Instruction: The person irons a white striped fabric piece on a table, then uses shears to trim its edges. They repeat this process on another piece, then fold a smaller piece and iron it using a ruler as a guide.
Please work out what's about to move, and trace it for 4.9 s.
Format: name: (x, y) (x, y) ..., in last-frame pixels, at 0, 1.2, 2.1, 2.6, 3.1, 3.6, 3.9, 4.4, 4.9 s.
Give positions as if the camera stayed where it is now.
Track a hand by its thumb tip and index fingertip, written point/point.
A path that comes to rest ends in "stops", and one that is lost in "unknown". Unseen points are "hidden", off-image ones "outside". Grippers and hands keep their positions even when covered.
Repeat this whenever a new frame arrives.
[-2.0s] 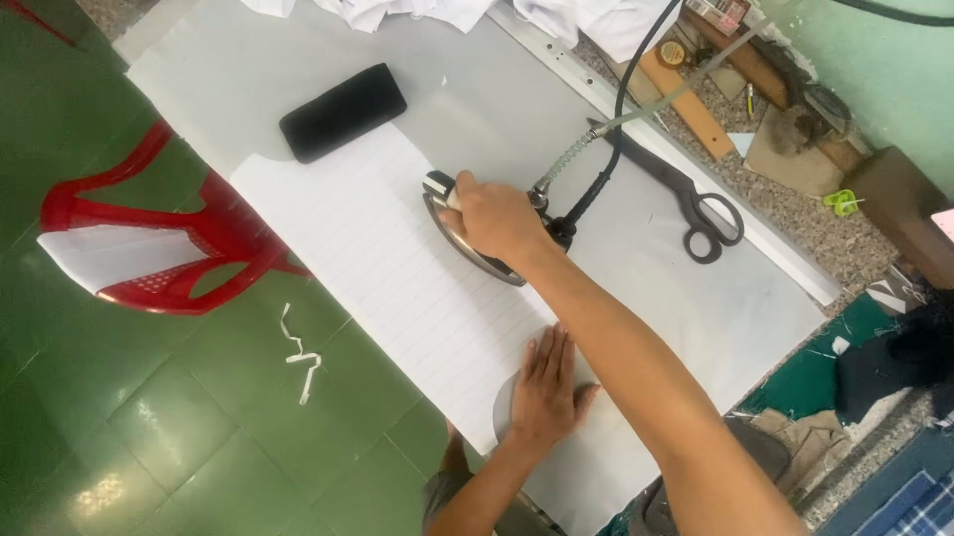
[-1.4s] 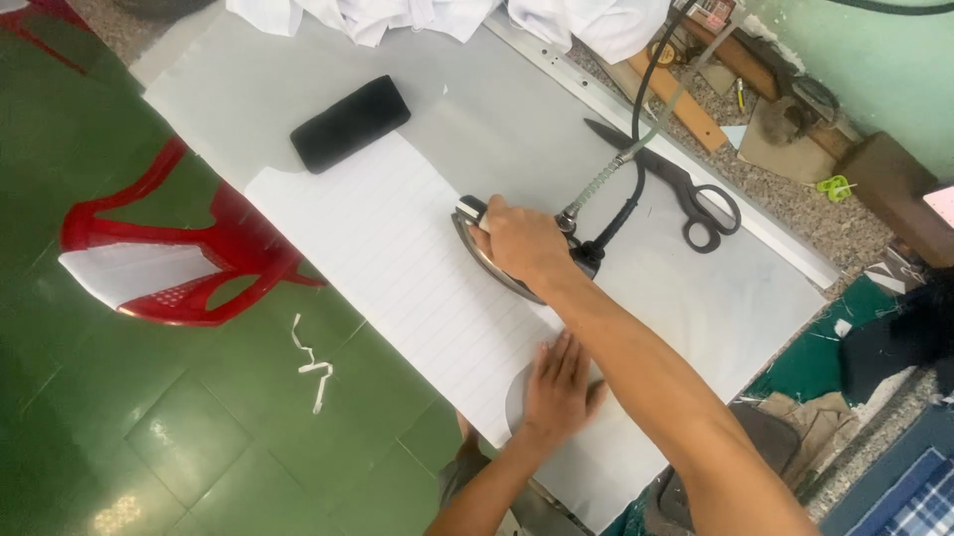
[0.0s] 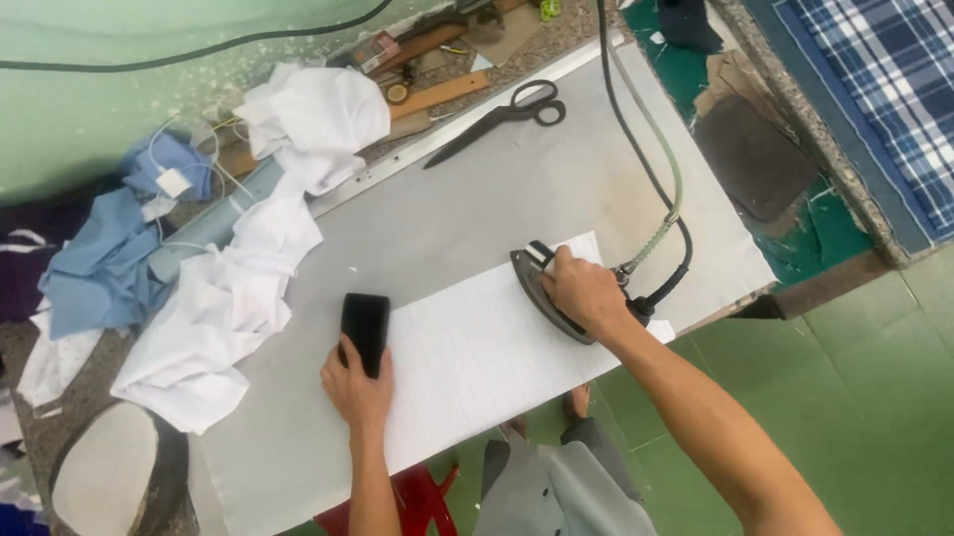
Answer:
steam iron: (574, 298) (454, 392) (525, 349) (709, 221) (758, 157) (763, 148) stops
black rectangular weight block: (364, 331) (271, 414) (304, 395) (622, 265) (672, 175) (674, 190) stops
black tailor's shears: (496, 118) (496, 118) (496, 118) (496, 118) (496, 118) (496, 118) (498, 122) (624, 71) (641, 162)
left hand: (388, 351)/(347, 336) (298, 420)/(256, 419) (330, 411)/(285, 401) (645, 285)/(624, 255) (703, 194)/(673, 168) (419, 395)/(377, 415) (505, 339)/(456, 344) (789, 190)/(757, 135) (616, 259)/(581, 270)
right hand: (544, 285)/(561, 277) (429, 441)/(426, 417) (482, 353)/(500, 339) (689, 201)/(711, 190) (754, 133)/(783, 106) (531, 160)/(509, 146) (541, 120)/(516, 109) (665, 106)/(651, 86) (685, 155)/(699, 144)

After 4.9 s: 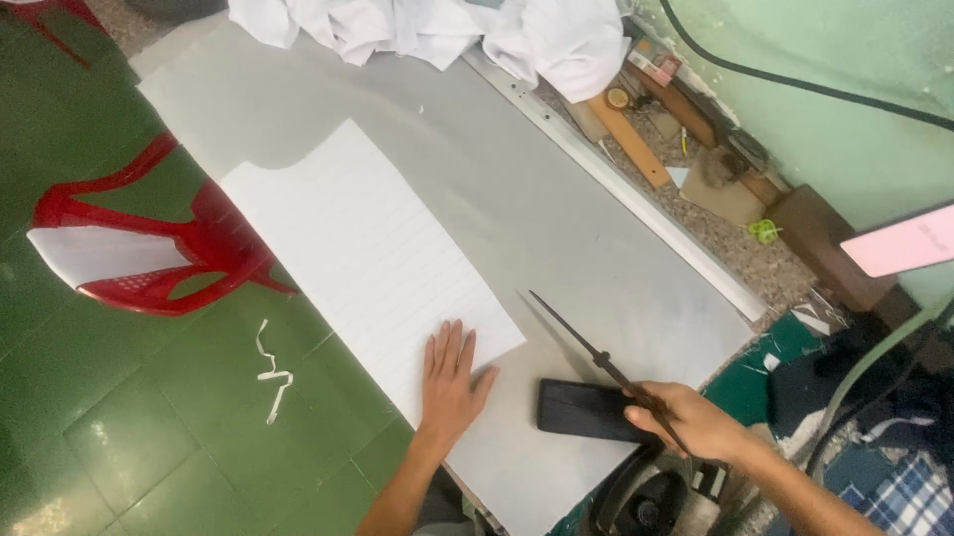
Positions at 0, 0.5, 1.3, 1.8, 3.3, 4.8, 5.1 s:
black tailor's shears: (604, 362) (539, 274) (447, 176) (483, 302) (453, 333) (440, 310) (435, 296)
white striped fabric panel: (373, 268) (391, 280) (359, 246) (318, 211) (324, 218) stops
left hand: (496, 367)/(473, 332) (282, 225)/(260, 210) (238, 124)/(228, 128) (439, 345)/(411, 298) (437, 317)/(431, 309) (435, 318)/(429, 307) (430, 319)/(428, 308)
right hand: (624, 408)/(643, 423) (546, 329)/(567, 328) (441, 216)/(468, 227) (499, 350)/(506, 363) (458, 380)/(475, 396) (449, 352)/(459, 368) (433, 335)/(454, 349)

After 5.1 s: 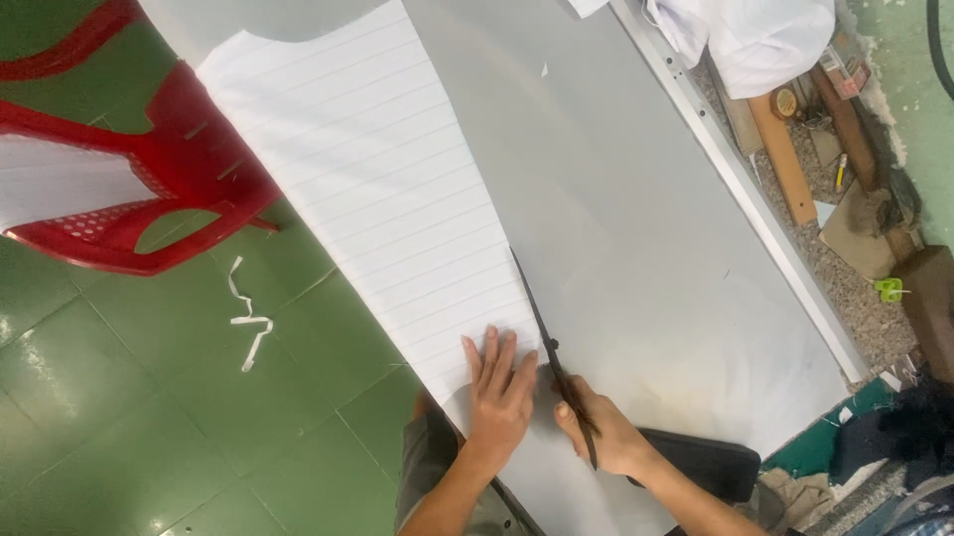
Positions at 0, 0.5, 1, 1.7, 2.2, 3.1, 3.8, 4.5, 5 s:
black tailor's shears: (550, 345) (544, 327) (541, 318) (533, 296) (530, 287) (516, 255) (514, 243) (562, 242) (522, 250)
white striped fabric panel: (385, 201) (385, 201) (385, 201) (385, 201) (385, 201) (385, 201) (385, 201) (378, 175) (367, 171)
left hand: (531, 365)/(535, 355) (529, 370)/(535, 357) (529, 366)/(534, 356) (533, 369)/(532, 356) (533, 366)/(532, 359) (535, 367)/(533, 361) (528, 365)/(527, 359) (485, 226)/(471, 230) (486, 238)/(477, 242)
right hand: (556, 404)/(548, 395) (554, 384)/(547, 382) (547, 373)/(546, 379) (536, 349)/(544, 365) (535, 338)/(534, 348) (513, 305)/(527, 328) (525, 283)/(526, 313) (577, 288)/(557, 302) (547, 288)/(526, 313)

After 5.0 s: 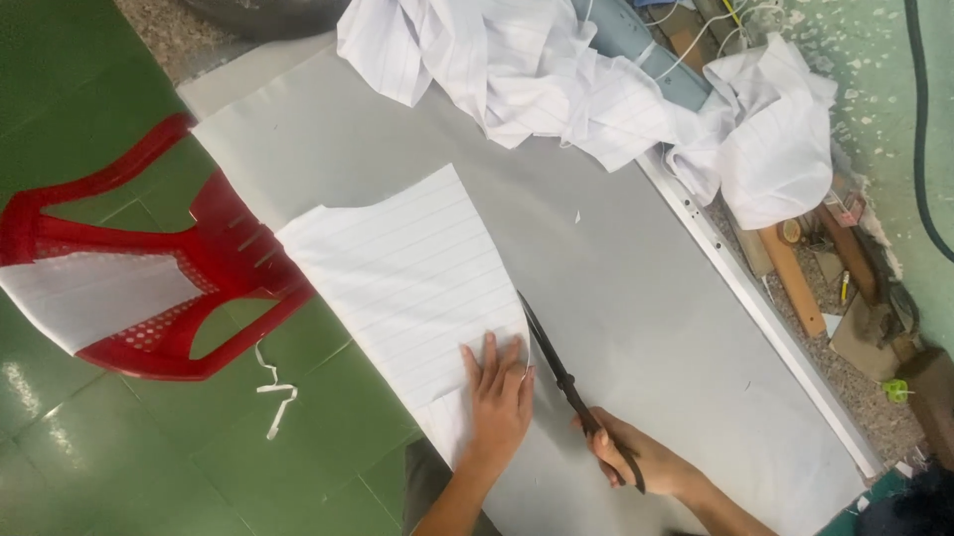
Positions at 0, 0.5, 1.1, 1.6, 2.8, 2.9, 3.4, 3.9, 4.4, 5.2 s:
black tailor's shears: (565, 381) (549, 364) (540, 340) (536, 324) (528, 296) (526, 292) (572, 323) (541, 339) (535, 331) (532, 315)
right hand: (596, 432)/(569, 434) (558, 414)/(551, 418) (548, 388)/(539, 387) (543, 369)/(536, 374) (535, 337)/(536, 355) (528, 333)/(535, 352) (587, 376)/(567, 370) (557, 386)/(541, 390) (538, 377)/(538, 393) (537, 358)/(533, 367)

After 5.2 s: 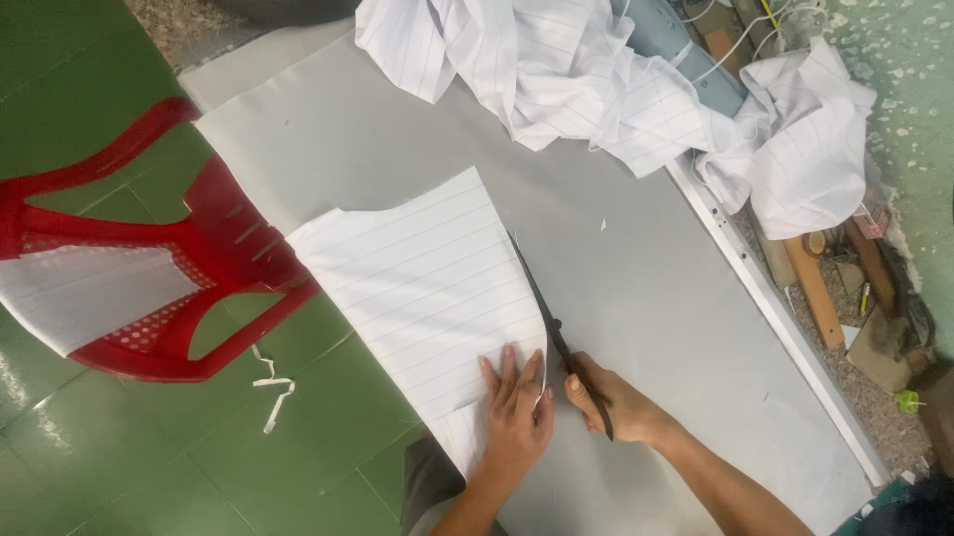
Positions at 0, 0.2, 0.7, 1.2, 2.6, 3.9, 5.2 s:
black tailor's shears: (552, 325) (547, 314) (555, 309) (679, 315) (694, 336) stops
white striped fabric panel: (435, 305) (435, 307) (435, 306) (460, 342) outside (568, 327) (488, 293)
left hand: (546, 387)/(544, 391) (545, 387)/(543, 393) (544, 385)/(543, 386) (551, 409)/(541, 396) unknown
right hand: (565, 376)/(555, 380) (553, 367)/(551, 372) (559, 363)/(563, 380) (684, 380)/(694, 345) outside (629, 484)/(673, 488) (493, 516)/(502, 494)

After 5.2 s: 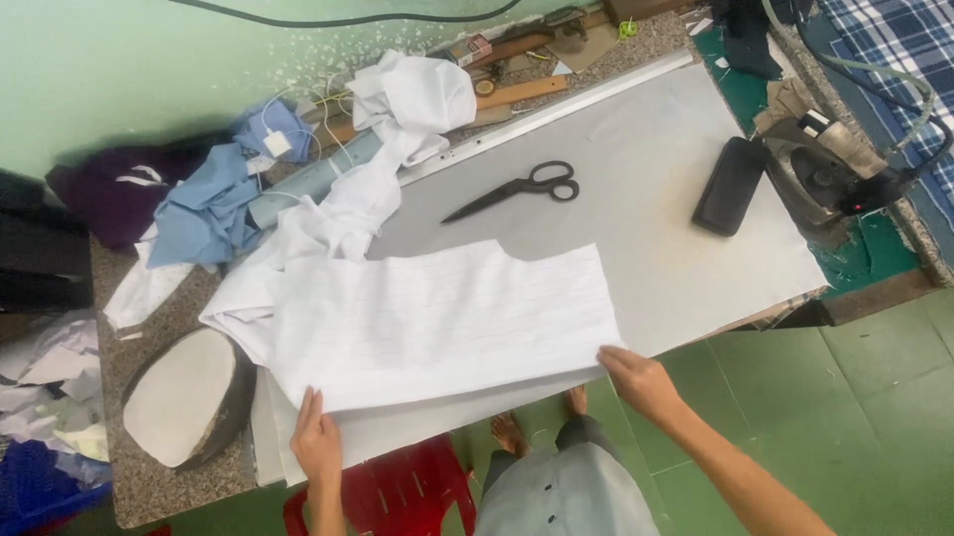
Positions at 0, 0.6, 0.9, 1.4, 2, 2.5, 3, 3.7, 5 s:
steam iron: (824, 173) (824, 173) (824, 173) (824, 173) (824, 173) (824, 173) (824, 173) (825, 175) (668, 234)
black rectangular weight block: (729, 186) (729, 186) (729, 186) (729, 186) (729, 186) (729, 186) (729, 186) (735, 182) (492, 313)
white striped fabric panel: (440, 325) (444, 317) (457, 309) (453, 317) (468, 319) (462, 320) (444, 325) stops
left hand: (321, 413)/(317, 391) (516, 309)/(506, 312) (644, 316)/(637, 315) (604, 313)/(594, 300) (458, 293)/(454, 274) (421, 293)/(411, 276) (484, 309)/(478, 293) (768, 228)/(733, 194) (506, 198)/(494, 190)
right hand: (617, 366)/(599, 354) (576, 197)/(546, 186) (577, 232)/(552, 230) (561, 204)/(545, 187) (587, 288)/(599, 283) (612, 282)/(621, 277) (559, 312)/(565, 305) (890, 182)/(885, 159) (656, 213)/(672, 201)

